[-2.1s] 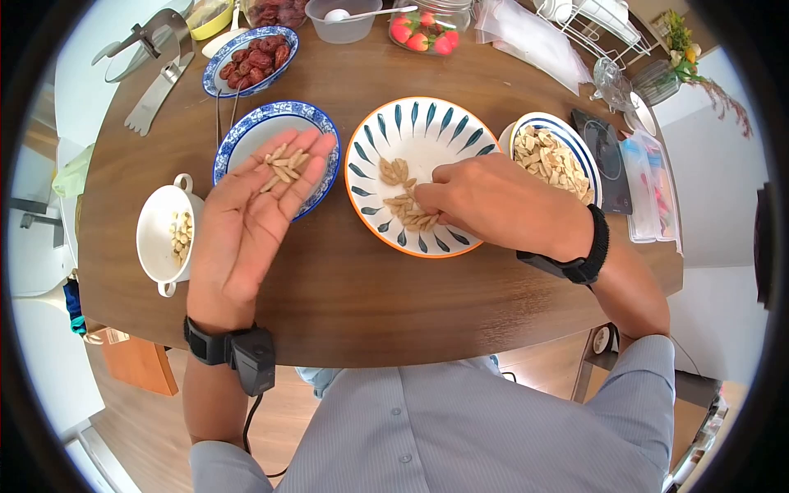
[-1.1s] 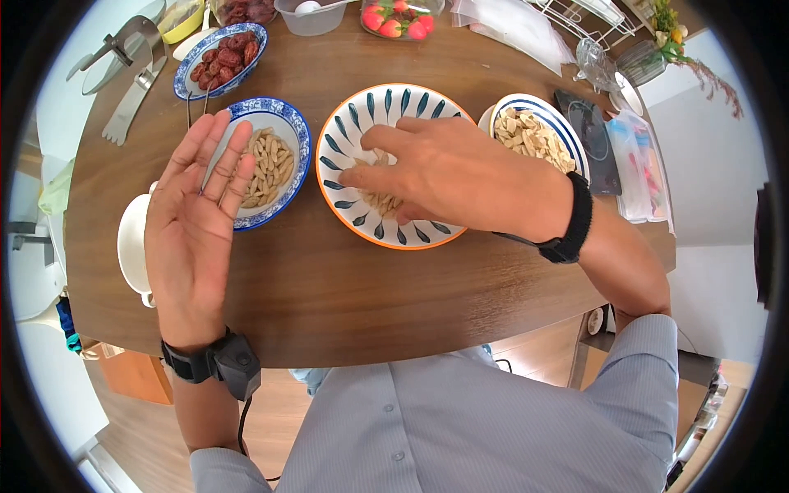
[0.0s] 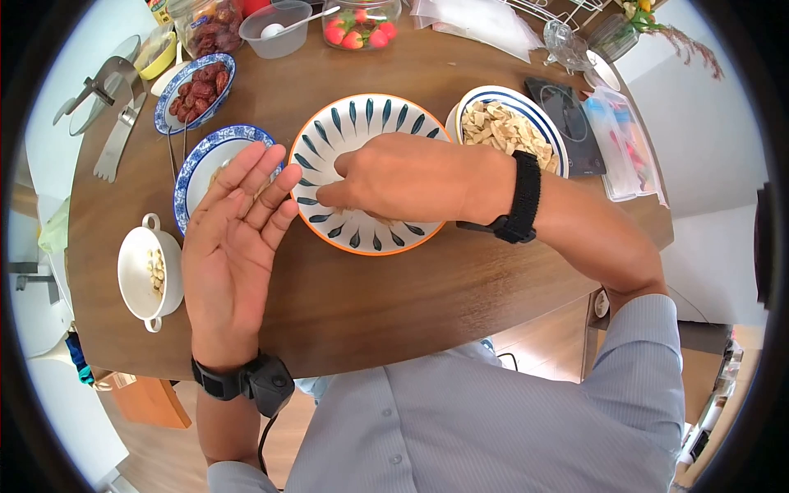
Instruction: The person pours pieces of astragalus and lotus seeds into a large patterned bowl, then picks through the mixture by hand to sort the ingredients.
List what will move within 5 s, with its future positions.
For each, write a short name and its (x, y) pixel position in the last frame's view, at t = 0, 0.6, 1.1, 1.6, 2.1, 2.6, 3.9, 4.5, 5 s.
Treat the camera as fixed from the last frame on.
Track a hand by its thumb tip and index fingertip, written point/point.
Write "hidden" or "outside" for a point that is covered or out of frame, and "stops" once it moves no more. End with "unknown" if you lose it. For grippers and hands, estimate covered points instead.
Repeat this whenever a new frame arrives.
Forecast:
right hand: (369, 203)/(349, 194) (373, 207)/(364, 199) (379, 189)/(374, 186) (355, 145)/(332, 136) (367, 166)/(350, 154) (370, 164)/(358, 155) (373, 194)/(349, 179) (359, 182)/(347, 175) (260, 164)/(263, 157)

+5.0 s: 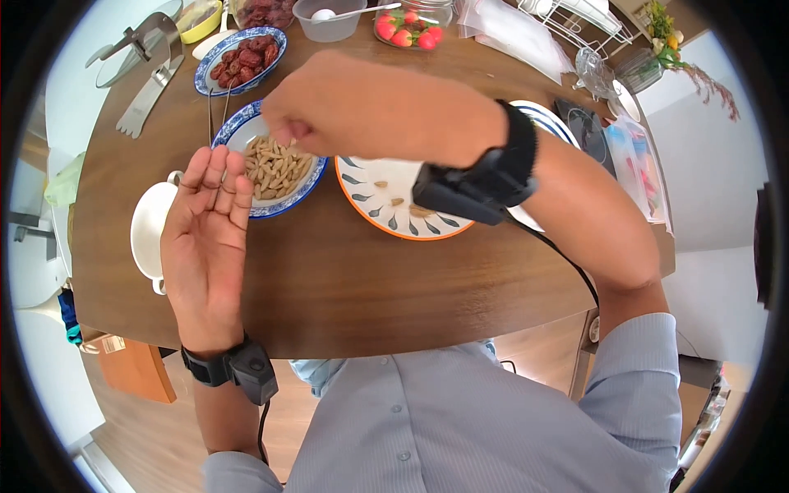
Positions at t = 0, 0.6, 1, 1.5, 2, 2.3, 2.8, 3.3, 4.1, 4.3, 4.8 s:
bunch of tan root pieces: hidden hidden (429, 194) (429, 194) (429, 194) (432, 194) (437, 194) (441, 195) (358, 186) (333, 184) (266, 181)
left hand: (196, 184)/(211, 151) (223, 184)/(232, 148) (197, 193)/(200, 158) (211, 187)/(218, 156) (200, 192)/(205, 167) (214, 182)/(223, 154) (233, 180)/(238, 147) (240, 182)/(247, 146) (257, 180)/(280, 145) (311, 158)/(370, 140) (242, 160)/(283, 133)
right hand: (316, 132)/(320, 126) (396, 183)/(392, 173) (344, 139)/(351, 126) (390, 178)/(396, 168) (430, 205)/(412, 185) (431, 203)/(428, 193) (435, 194)/(438, 187) (444, 187)/(450, 181) (441, 167)/(442, 163) (421, 126)/(417, 125) (441, 195)/(442, 182)

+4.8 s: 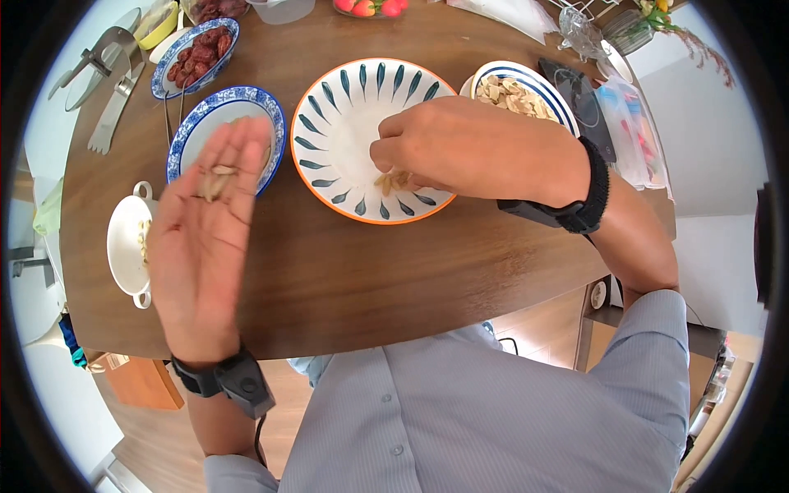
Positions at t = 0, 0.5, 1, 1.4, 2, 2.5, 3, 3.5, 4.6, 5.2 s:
bunch of tan root pieces: (396, 181) (404, 171) (411, 160) (418, 152) (292, 158) (212, 184) hidden hidden hidden hidden
left hand: (189, 165)/(231, 127) (167, 166)/(198, 136) (169, 170)/(192, 137) (174, 169)/(194, 123) (249, 134)/(298, 108) (178, 170)/(211, 142) (167, 197)/(168, 150) (186, 190)/(191, 152) (177, 189)/(178, 157) (178, 183)/(182, 148)
right hand: (414, 172)/(414, 157) (412, 176)/(414, 169) (424, 163)/(412, 164) (431, 158)/(419, 156) (341, 111)/(323, 90) (408, 144)/(406, 136) (278, 143)/(279, 128) (393, 175)/(390, 166) (233, 173)/(237, 156) (413, 177)/(419, 156)

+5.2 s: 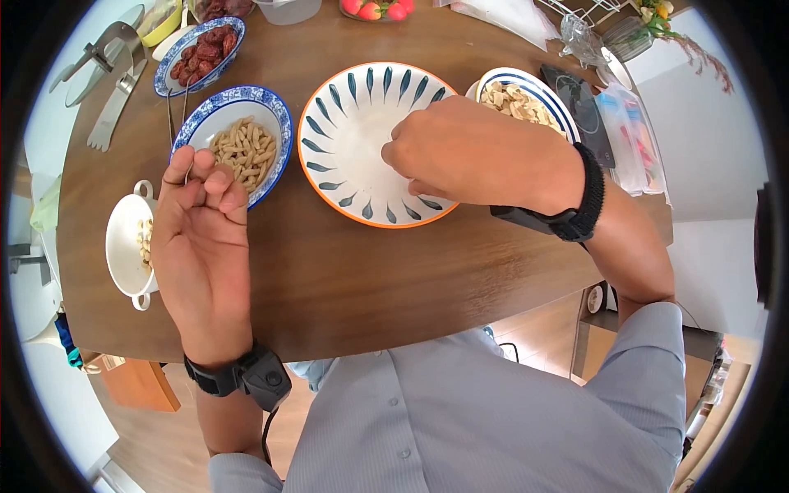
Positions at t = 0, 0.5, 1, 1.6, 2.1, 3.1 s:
large orange-rimmed patterned bowl: (382, 145) (382, 145) (382, 145) (382, 145) (395, 132) (593, 36)
left hand: (183, 181)/(187, 145) (153, 206)/(148, 168) (160, 202)/(158, 165) (151, 219)/(145, 186) (175, 206)/(182, 176) (209, 190)/(220, 160)
right hand: (419, 180)/(426, 160) (306, 123)/(319, 110) (430, 141)/(445, 126) (361, 71)/(354, 53) (399, 69)/(375, 57) (630, 39)/outside

